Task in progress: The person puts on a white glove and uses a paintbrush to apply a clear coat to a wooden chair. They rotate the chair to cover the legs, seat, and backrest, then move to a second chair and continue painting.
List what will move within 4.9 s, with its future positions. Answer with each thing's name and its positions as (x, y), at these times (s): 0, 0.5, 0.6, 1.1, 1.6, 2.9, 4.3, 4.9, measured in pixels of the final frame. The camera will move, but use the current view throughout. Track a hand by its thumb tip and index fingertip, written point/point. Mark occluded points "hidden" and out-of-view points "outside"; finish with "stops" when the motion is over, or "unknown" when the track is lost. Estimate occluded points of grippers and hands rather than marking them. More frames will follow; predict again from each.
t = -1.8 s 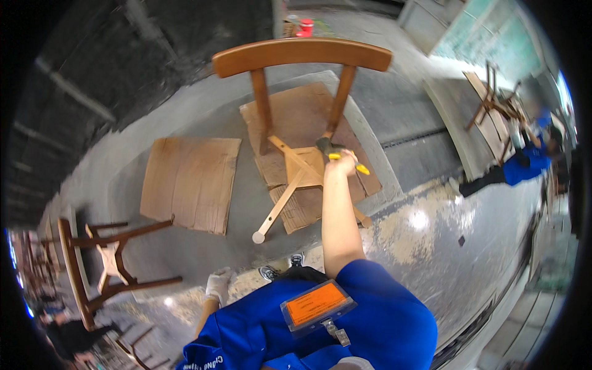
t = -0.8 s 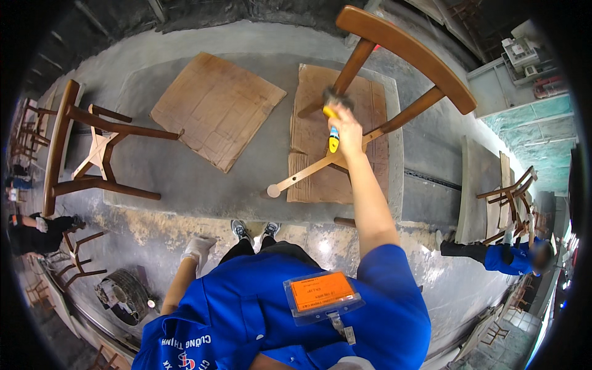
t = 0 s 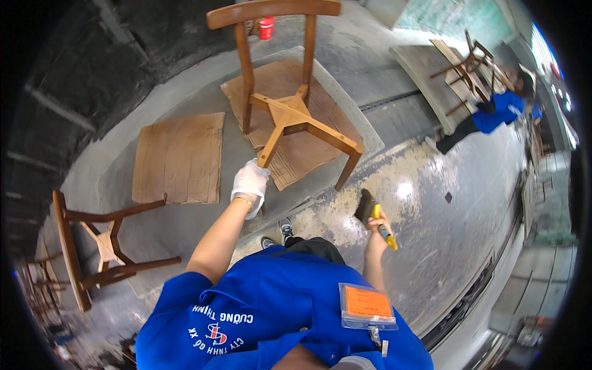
paintbrush with yellow handle: (376, 216) (394, 171) (386, 136) (363, 154) (364, 169) (369, 89) (272, 166) (326, 72)
wooden chair frame: (289, 113) (279, 95) (280, 94) (283, 86) (277, 79) (282, 72) (292, 68) (289, 65)
left hand: (266, 172)/(259, 166) (261, 131)/(249, 121) (264, 121)/(249, 108) (254, 95)/(247, 93) (251, 78)/(245, 78) (257, 67)/(253, 65) (270, 54)/(267, 62) (271, 53)/(262, 62)
right hand: (369, 219)/(370, 223) (393, 170)/(398, 171) (388, 141)/(394, 142) (368, 144)/(371, 147) (370, 156)/(374, 158) (374, 106)/(375, 107) (273, 173)/(269, 171) (316, 77)/(321, 79)

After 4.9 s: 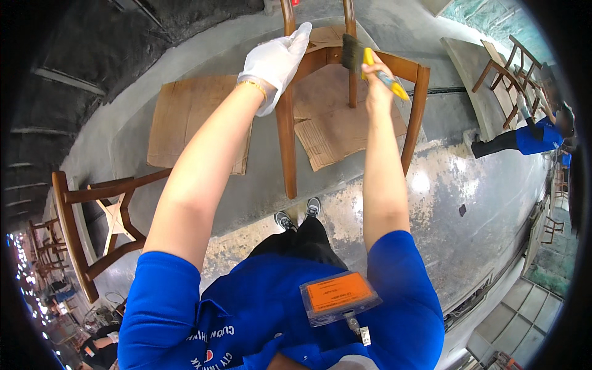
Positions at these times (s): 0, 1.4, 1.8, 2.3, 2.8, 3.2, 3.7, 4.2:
paintbrush with yellow handle: (371, 65) (443, 109) (430, 145) (421, 187) (431, 222) (414, 246) (410, 242) (410, 224)
wooden chair frame: (328, 46) (363, 51) (368, 57) (375, 59) (378, 73) (369, 85) (319, 77) (332, 78)
left hand: (309, 33)/(297, 40) (324, 51)/(321, 42) (335, 57)/(315, 48) (342, 71)/(319, 63) (364, 107)/(360, 113) (362, 121)/(363, 123) (348, 90)/(347, 91) (332, 123)/(314, 135)
right hand: (358, 67)/(364, 72) (437, 115)/(442, 123) (435, 138)/(437, 144) (422, 177)/(429, 180) (433, 220)/(436, 224) (415, 244)/(420, 247) (411, 240)/(415, 245) (410, 225)/(416, 228)

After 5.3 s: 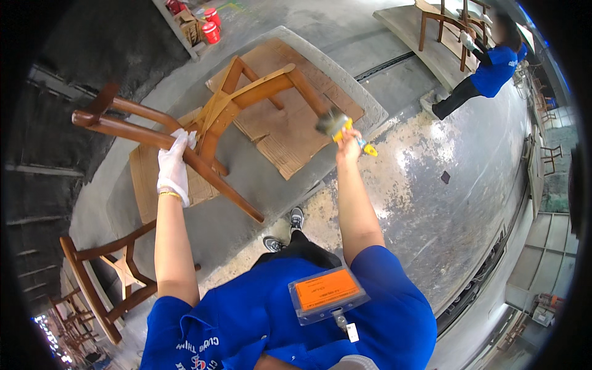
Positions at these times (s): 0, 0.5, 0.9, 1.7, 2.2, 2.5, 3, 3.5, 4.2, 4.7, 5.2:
paintbrush with yellow handle: (344, 131) (326, 104) (323, 93) (278, 101) (254, 113) (230, 132) (281, 195) (290, 213) (267, 174) (271, 162) (288, 193)
wooden chair frame: (214, 116) (215, 109) (217, 106) (219, 105) (216, 108) (217, 106) (221, 105) (224, 105) (236, 99) (241, 98) (243, 105)
left hand: (185, 135)/(183, 130) (182, 131)/(180, 127) (183, 130)/(181, 126) (161, 115)/(156, 110) (171, 114)/(167, 112) (173, 113)/(169, 108) (171, 110)/(169, 103) (179, 106)/(183, 104) (198, 99)/(191, 92) (206, 99)/(200, 93) (201, 98)/(206, 88)
right hand: (343, 128)/(351, 130) (324, 109)/(332, 112) (315, 92)/(319, 95) (276, 108)/(278, 114) (248, 127)/(253, 130) (229, 139)/(239, 141) (275, 186)/(280, 185) (286, 198)/(291, 200) (266, 176)/(275, 178) (271, 156)/(277, 158) (291, 183)/(296, 183)

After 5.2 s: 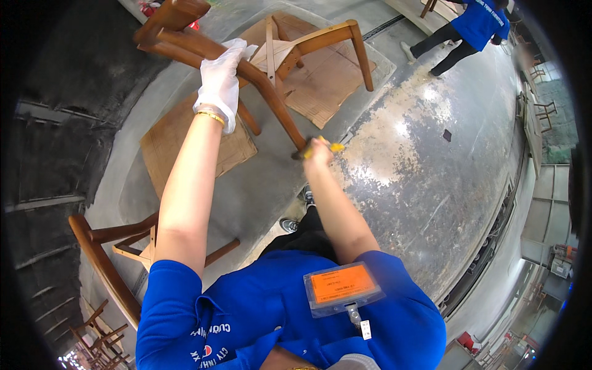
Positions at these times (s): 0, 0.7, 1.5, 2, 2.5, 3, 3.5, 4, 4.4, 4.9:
paintbrush with yellow handle: (314, 149) (399, 163) (409, 111) (403, 105) (395, 102) (369, 68) (340, 35) (297, 35) (296, 33) (406, 85)
wooden chair frame: (274, 58) (283, 42) (311, 7) (308, 12) (317, 16) (310, 8) (287, 2) outside outside outside
left hand: (241, 46)/(240, 42) (213, 39)/(216, 39) outside (343, 31)/(328, 31) (306, 27)/(305, 29) outside outside outside outside outside
right hand: (316, 139)/(321, 138) (401, 155)/(404, 154) (410, 107)/(416, 107) (404, 103)/(410, 102) (394, 100)/(400, 99) (370, 69)/(377, 70) (341, 44)/(345, 46) (294, 45)/(303, 43) (299, 41)/(308, 39) (411, 89)/(416, 90)

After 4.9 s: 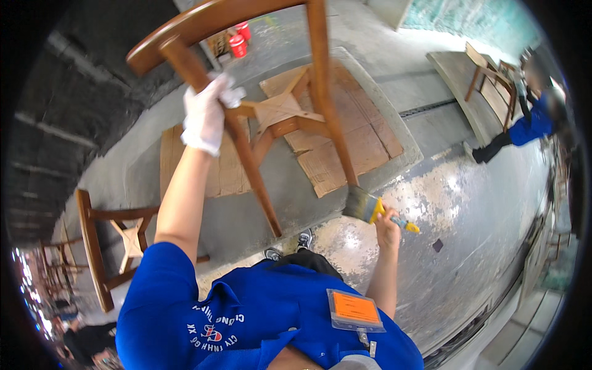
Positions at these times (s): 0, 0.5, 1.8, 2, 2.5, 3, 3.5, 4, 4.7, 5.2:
paintbrush with yellow handle: (376, 212) (399, 258) (378, 197) (384, 205) (383, 93) (350, 100) (357, 120) (373, 198) (356, 145) (288, 127)
wooden chair frame: (278, 113) (288, 111) (302, 113) (305, 117) (297, 113) (293, 103) (291, 101) (294, 102) (292, 96) (287, 94)
left hand: (225, 77)/(227, 79) (309, 86)/(296, 85) (260, 162)/(251, 154) (263, 171)/(253, 161) (255, 160)/(245, 150) (255, 138)/(241, 125) (252, 126)/(242, 118) (249, 120)/(243, 116) (246, 105)/(242, 102) (244, 97)/(242, 100)
right hand: (379, 217)/(385, 220) (402, 262)/(406, 266) (381, 199)/(387, 203) (385, 207)/(392, 212) (381, 105)/(384, 109) (364, 106)/(362, 107) (362, 130)/(361, 131) (380, 186)/(376, 187) (351, 150)/(349, 155) (286, 132)/(292, 135)

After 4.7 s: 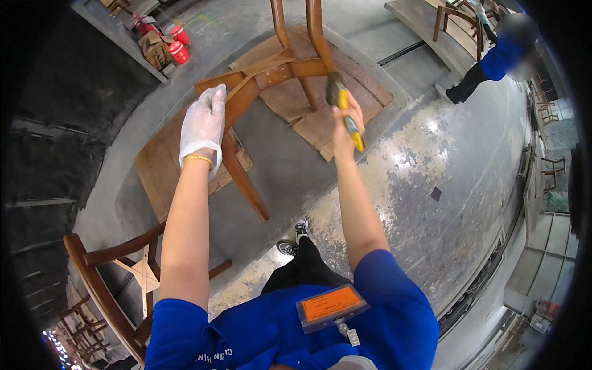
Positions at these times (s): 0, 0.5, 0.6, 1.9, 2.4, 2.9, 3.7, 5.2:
paintbrush with yellow handle: (343, 106) (270, 105) (276, 101) (292, 148) (345, 206) (379, 224) (258, 145) (261, 256)
wooden chair frame: (268, 70) (263, 69) (262, 70) (286, 70) (299, 76) (295, 86) (288, 110) (288, 110)
left hand: (222, 90)/(215, 91) (218, 83)/(215, 89) (218, 83)/(215, 89) (248, 86)/(240, 94) (268, 148)/(258, 138) (244, 155)/(235, 138) (260, 289)/(257, 292) (156, 299)/(153, 293)
right hand: (339, 113)/(339, 117) (269, 110)/(277, 111) (276, 106)/(284, 106) (290, 151)/(297, 148) (347, 202)/(349, 200) (380, 219)/(382, 218) (262, 158)/(258, 162) (260, 258)/(261, 258)

